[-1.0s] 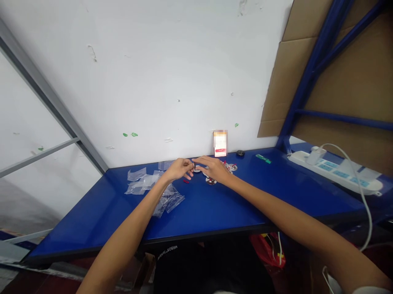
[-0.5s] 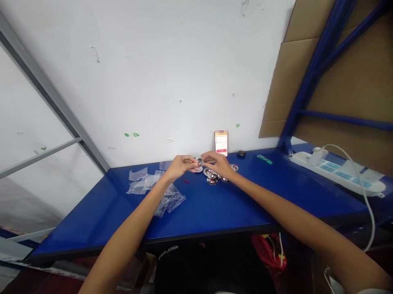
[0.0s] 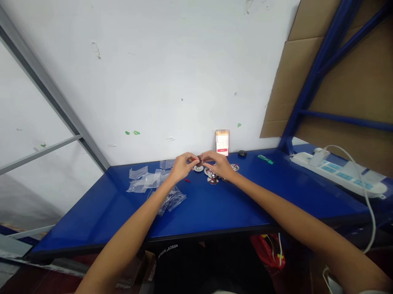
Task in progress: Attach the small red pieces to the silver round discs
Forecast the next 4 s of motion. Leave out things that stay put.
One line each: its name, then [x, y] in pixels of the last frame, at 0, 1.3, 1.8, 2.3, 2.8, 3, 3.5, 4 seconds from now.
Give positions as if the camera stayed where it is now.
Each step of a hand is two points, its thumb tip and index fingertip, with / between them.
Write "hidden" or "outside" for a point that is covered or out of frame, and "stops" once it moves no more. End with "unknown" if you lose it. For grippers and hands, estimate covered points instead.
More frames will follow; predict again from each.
silver round disc: [200, 160] [217, 166] [218, 167] hidden hidden hidden hidden hidden
small red piece: [187, 180] [187, 180] [187, 180] [188, 172] [188, 163] [188, 159] [197, 161] [197, 162]
left hand: [199, 161]/[199, 161] [192, 157]/[193, 159] [191, 160]/[192, 163] [190, 180]/[191, 177] [188, 177]/[189, 176] [191, 163]/[191, 162] [198, 165]/[198, 164] [199, 165]/[199, 165]
right hand: [202, 164]/[201, 161] [215, 163]/[216, 165] [216, 159]/[216, 163] [207, 160]/[207, 160] [202, 168]/[202, 170] [203, 165]/[200, 165] [202, 164]/[197, 161] [205, 162]/[199, 163]

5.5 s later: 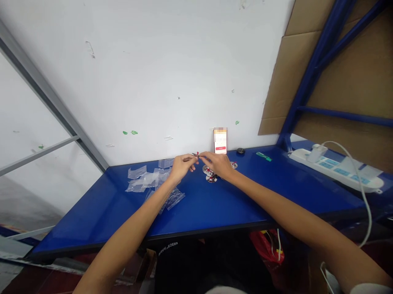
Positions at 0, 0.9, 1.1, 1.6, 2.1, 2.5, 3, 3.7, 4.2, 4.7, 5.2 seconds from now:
silver round disc: [197, 156] [197, 172] [197, 173] [194, 172] stops
clear plastic bag: [165, 163] [165, 163] [165, 163] [170, 162] [180, 162] [187, 157] [200, 160] [199, 161] [202, 163] [200, 160] [203, 159]
left hand: [199, 158]/[198, 161] [194, 170]/[194, 173] [194, 167]/[198, 168] [166, 159]/[160, 160] [172, 162]/[167, 167] [184, 154]/[181, 156] [197, 159]/[195, 159] [201, 162]/[194, 164] [200, 165]/[198, 167] [189, 153]/[192, 158] [194, 169]/[194, 170]
right hand: [202, 158]/[200, 156] [214, 174]/[206, 162] [205, 179]/[198, 164] [201, 168]/[198, 162] [202, 164]/[198, 159] [194, 167]/[196, 147] [202, 166]/[199, 154] [200, 169]/[197, 157] [201, 172]/[200, 161] [204, 169]/[205, 160] [206, 167]/[207, 160]

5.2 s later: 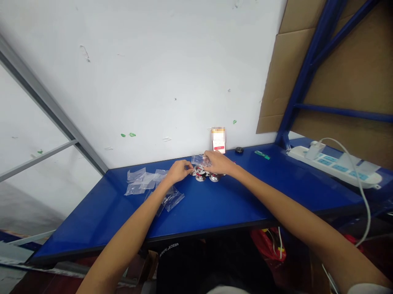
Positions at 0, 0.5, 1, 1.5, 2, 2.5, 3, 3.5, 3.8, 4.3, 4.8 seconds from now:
silver round disc: [193, 171] [191, 160] [196, 163] [201, 162] [203, 171] [201, 163] [209, 159] [207, 156] [207, 156] [203, 160] [205, 160]
silver round disc: hidden hidden hidden hidden hidden hidden [197, 169] [186, 159] [183, 155] [191, 160] [189, 157]
left hand: [193, 170]/[193, 171] [190, 155]/[189, 156] [194, 158]/[193, 160] [186, 149]/[189, 150] [197, 160]/[198, 159] [192, 151]/[192, 154] [192, 164]/[192, 165] [184, 158]/[182, 161] [181, 153]/[179, 156] [189, 159]/[187, 161] [186, 159]/[185, 158]
right hand: [205, 167]/[205, 161] [202, 168]/[203, 160] [199, 171]/[200, 163] [197, 165]/[200, 161] [199, 162]/[196, 173] [196, 173]/[196, 160] [205, 168]/[207, 161] [205, 164]/[202, 155] [205, 164]/[203, 154] [202, 169]/[198, 157] [200, 169]/[200, 159]

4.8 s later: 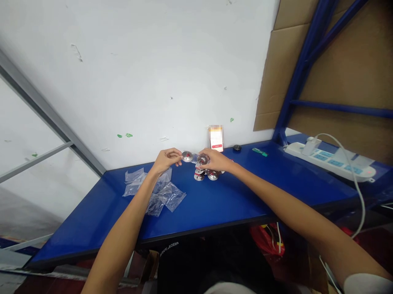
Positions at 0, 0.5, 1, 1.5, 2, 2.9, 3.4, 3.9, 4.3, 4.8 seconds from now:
clear plastic bag: [197, 158] [196, 160] [199, 161] [197, 161] [195, 158] [193, 159] [197, 163] [199, 159] [198, 162] [196, 168]
silver round disc: [187, 156] [189, 158] [196, 161] hidden hidden hidden hidden hidden hidden hidden
left hand: [184, 158]/[183, 157] [188, 159]/[186, 159] [196, 163]/[198, 163] [197, 169]/[204, 167] [189, 152]/[189, 149] [190, 154]/[192, 154] [190, 154]/[191, 152] [194, 157]/[196, 156] [194, 158]/[192, 150] [192, 157]/[192, 156]
right hand: [199, 169]/[198, 158] [201, 172]/[196, 165] [202, 173]/[197, 169] [200, 172]/[198, 170] [198, 158]/[200, 156] [196, 155]/[201, 155] [198, 154]/[197, 155] [200, 149]/[200, 150] [197, 154]/[196, 155] [195, 157]/[195, 163]

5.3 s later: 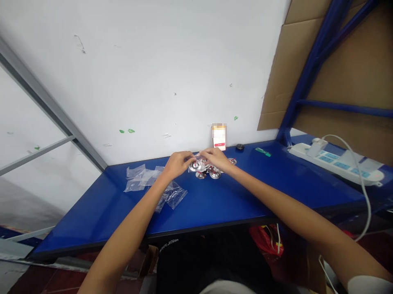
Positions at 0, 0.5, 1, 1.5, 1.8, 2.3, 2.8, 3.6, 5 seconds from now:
clear plastic bag: [196, 163] [198, 163] [186, 157] stops
clear plastic bag: hidden hidden hidden hidden [165, 172] [164, 176] [171, 160] [198, 161] [201, 159]
left hand: [196, 158]/[196, 162] [194, 157]/[194, 159] [185, 155]/[181, 157] [182, 156]/[178, 158] [176, 150]/[175, 153] [176, 167]/[171, 168] [173, 153]/[173, 155] [193, 159]/[193, 164] [196, 168]/[204, 165]
right hand: [198, 153]/[198, 156] [197, 155]/[205, 163] [208, 151]/[203, 149] [209, 152]/[203, 150] [207, 156]/[204, 156] [202, 165]/[199, 165] [200, 161]/[200, 163] [193, 173]/[192, 149] [200, 168]/[199, 159]

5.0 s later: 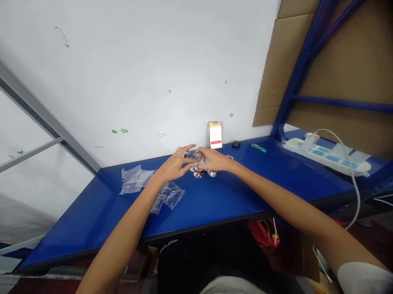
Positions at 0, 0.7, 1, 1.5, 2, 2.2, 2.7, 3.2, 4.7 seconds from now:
silver round disc: [193, 168] [193, 167] [185, 153] [191, 159] [199, 163] [198, 159] [200, 165] [201, 158] [205, 160]
left hand: [194, 166]/[201, 163] [190, 165]/[191, 165] [183, 153]/[182, 155] [190, 160]/[193, 160] [195, 159]/[197, 159] [191, 153]/[197, 152] [193, 153]/[193, 156] [185, 148]/[187, 151] [190, 157]/[192, 152]
right hand: [198, 166]/[196, 157] [204, 161]/[201, 152] [201, 162]/[199, 153] [198, 167]/[195, 158] [197, 169]/[195, 161] [196, 166]/[191, 162] [194, 157]/[193, 160] [198, 166]/[201, 159] [202, 167]/[199, 159]

